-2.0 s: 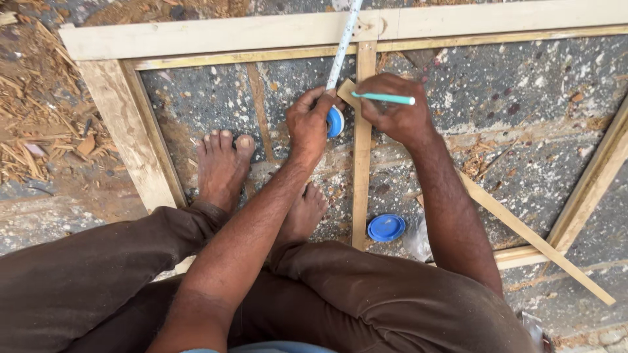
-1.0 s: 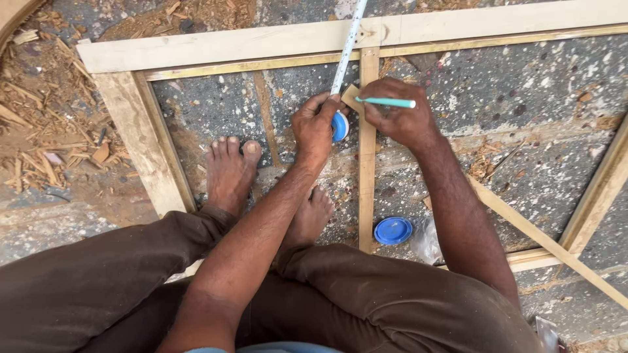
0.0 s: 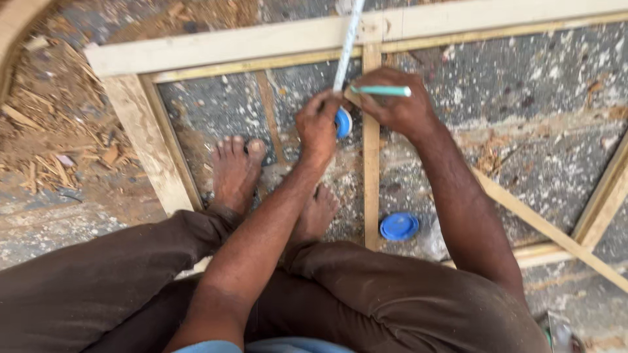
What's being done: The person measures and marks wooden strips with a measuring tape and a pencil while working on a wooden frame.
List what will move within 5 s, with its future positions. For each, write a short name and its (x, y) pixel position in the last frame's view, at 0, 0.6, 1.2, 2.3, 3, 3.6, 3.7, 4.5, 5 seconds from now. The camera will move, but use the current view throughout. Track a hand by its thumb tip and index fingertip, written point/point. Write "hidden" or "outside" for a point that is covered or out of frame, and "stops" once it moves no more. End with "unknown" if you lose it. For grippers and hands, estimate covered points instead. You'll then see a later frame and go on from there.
turquoise pencil: (382, 90) (487, 117) (440, 175) (400, 104) (393, 101) (396, 104) (395, 102) (405, 110) (400, 105)
left hand: (336, 98)/(340, 96) (338, 103)/(342, 99) (341, 100)/(344, 96) (343, 102)/(345, 101) (343, 103)/(344, 100) (349, 104)/(349, 103) (348, 107)/(349, 104) (350, 103)/(349, 102) (351, 108)/(352, 106)
right hand: (355, 92)/(355, 89) (454, 110)/(451, 106) (428, 161)/(430, 151) (375, 108)/(370, 99) (369, 103)/(366, 95) (366, 102)/(365, 97) (369, 105)/(367, 101) (376, 105)/(374, 100) (374, 106)/(373, 102)

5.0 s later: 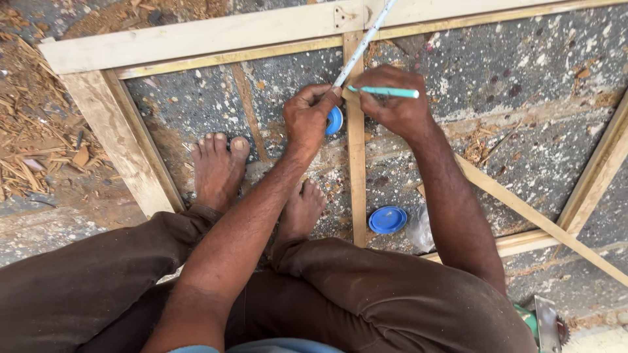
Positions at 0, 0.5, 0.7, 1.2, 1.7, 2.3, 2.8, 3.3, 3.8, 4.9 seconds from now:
blue tape measure: (333, 121) (331, 120) (325, 116) (339, 142) (385, 148) (433, 140) (442, 145) (444, 147) (446, 147) (456, 150)
turquoise pencil: (385, 91) (406, 109) (407, 111) (413, 123) (501, 107) (548, 65) (557, 63) (554, 67) (538, 77) (571, 68)
long thin wooden strip: (493, 187) (492, 185) (491, 182) (495, 185) (486, 172) (529, 187) (536, 190) (536, 191) (539, 192) (549, 194)
left hand: (335, 95)/(336, 93) (332, 91)/(334, 89) (320, 88)/(323, 87) (356, 114)/(349, 98) (413, 126)/(413, 111) (462, 133)/(461, 109) (471, 138)/(474, 113) (474, 140)/(476, 117) (475, 142)/(475, 124) (486, 143)/(489, 117)
right hand: (359, 92)/(358, 88) (393, 93)/(387, 85) (388, 100)/(391, 85) (390, 123)/(402, 96) (454, 106)/(447, 92) (478, 96)/(487, 91) (488, 101)/(505, 90) (486, 105)/(502, 100) (478, 109)/(498, 107) (506, 104)/(516, 109)

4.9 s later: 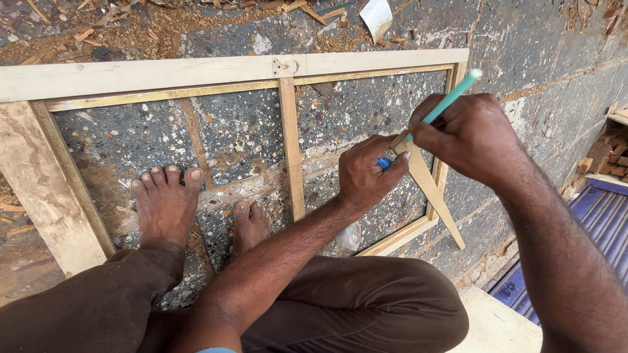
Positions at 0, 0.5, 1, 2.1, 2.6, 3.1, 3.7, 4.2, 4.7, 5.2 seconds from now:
blue tape measure: (386, 162) (384, 157) (389, 159) (392, 159) (394, 161) (395, 161) (394, 161) (335, 142) (294, 133) (254, 124)
turquoise pencil: (444, 105) (506, 142) (481, 167) (482, 107) (472, 109) (467, 109) (467, 109) (391, 156) (363, 148) (360, 150)
long thin wooden strip: (432, 192) (438, 188) (442, 191) (437, 189) (437, 189) (438, 187) (438, 187) (404, 178) (404, 179) (400, 174)
left hand: (404, 154)/(403, 137) (414, 154)/(411, 137) (420, 156)/(417, 135) (420, 151)/(415, 135) (421, 153)/(416, 138) (423, 155)/(417, 143) (420, 154)/(417, 140) (348, 121)/(343, 116) (283, 108)/(275, 101) (293, 98)/(301, 69)
right hand: (415, 127)/(419, 130) (454, 135)/(457, 129) (433, 153)/(441, 144) (438, 129)/(437, 122) (434, 131)/(435, 122) (431, 133)/(436, 124) (437, 132)/(439, 130) (375, 166)/(391, 136) (350, 150)/(357, 131) (346, 149)/(355, 130)

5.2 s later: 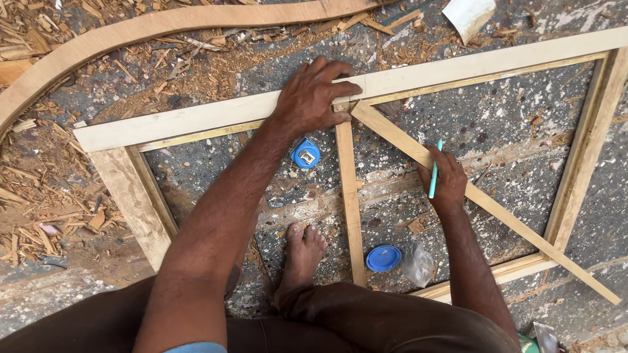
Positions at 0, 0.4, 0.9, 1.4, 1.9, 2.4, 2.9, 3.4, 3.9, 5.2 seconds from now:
turquoise pencil: (436, 170) (434, 169) (433, 170) (432, 170) (433, 169) (432, 165) (410, 154) (408, 154) (406, 155) (405, 112)
long thin wooden strip: (487, 203) (479, 198) (480, 199) (478, 197) (477, 195) (476, 192) (475, 186) (478, 182) (481, 180) (487, 171)
left hand: (346, 125)/(355, 94) (344, 121)/(354, 95) (343, 120)/(353, 98) (343, 121)/(353, 98) (343, 121)/(353, 98) (344, 120)/(352, 99) (341, 118)/(354, 96) (351, 116)/(352, 77) (353, 112)/(354, 75) (361, 114)/(359, 80)
right hand: (418, 168)/(430, 147) (416, 168)/(428, 147) (413, 168)/(426, 148) (410, 168)/(424, 148) (412, 170)/(423, 149) (406, 166)/(425, 143) (392, 154)/(398, 135) (390, 152)/(397, 135) (391, 151)/(397, 134) (394, 112)/(393, 102)

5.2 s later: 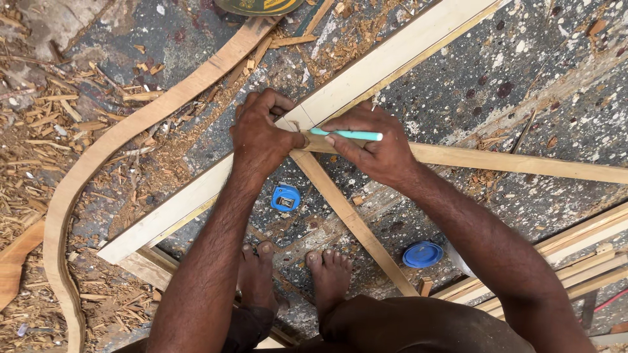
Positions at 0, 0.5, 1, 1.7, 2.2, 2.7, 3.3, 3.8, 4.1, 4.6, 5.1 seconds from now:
turquoise pencil: (345, 134) (340, 130) (342, 132) (350, 177) (322, 178) (321, 178) (319, 179) (321, 176) (316, 175) (316, 179) (429, 138)
long thin wooden strip: (491, 161) (487, 156) (485, 154) (469, 161) (448, 170) (452, 169) (451, 170) (447, 160) (453, 159) (453, 166) (464, 175)
left hand: (307, 147)/(291, 112) (308, 147)/(291, 113) (308, 146)/(292, 113) (305, 143)/(290, 111) (301, 137)/(289, 109) (302, 134)/(288, 110) (301, 136)/(289, 110) (309, 120)/(295, 121) (312, 115)/(299, 117) (307, 121)/(292, 123) (303, 137)/(291, 107)
right hand: (330, 141)/(327, 128) (324, 138)/(320, 125) (327, 139)/(323, 126) (337, 177)/(336, 169) (316, 181)/(310, 173) (316, 178)/(310, 171) (314, 178)/(310, 172) (315, 172)/(310, 171) (314, 175)/(309, 172) (311, 178)/(306, 174) (402, 160)/(416, 138)

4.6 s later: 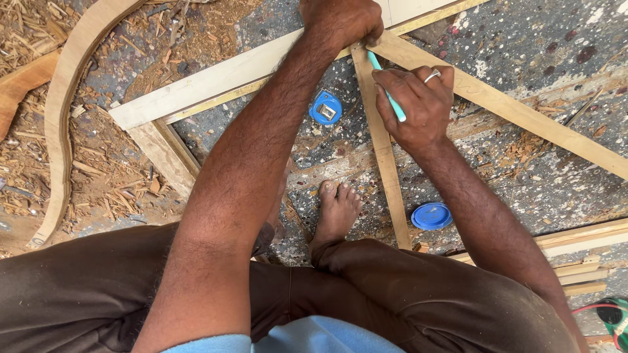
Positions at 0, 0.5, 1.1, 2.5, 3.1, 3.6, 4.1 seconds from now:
turquoise pencil: (387, 86) (505, 81) (491, 59) (548, 70) (523, 27) (436, 11) (457, 9)
long thin wooden strip: (523, 115) (538, 122) (538, 107) (556, 88) (554, 65) (547, 62) (547, 61)
left hand: (376, 37)/(360, 34) (375, 45)/(373, 5) (369, 43)/(376, 6) (368, 41)/(375, 7) (366, 37)/(374, 2) stops
right hand: (380, 85)/(379, 77) (462, 104)/(491, 78) (459, 88)/(477, 61) (509, 74)/(534, 60) (505, 38)/(510, 17) (428, 15)/(422, 9) (443, 3)/(441, 2)

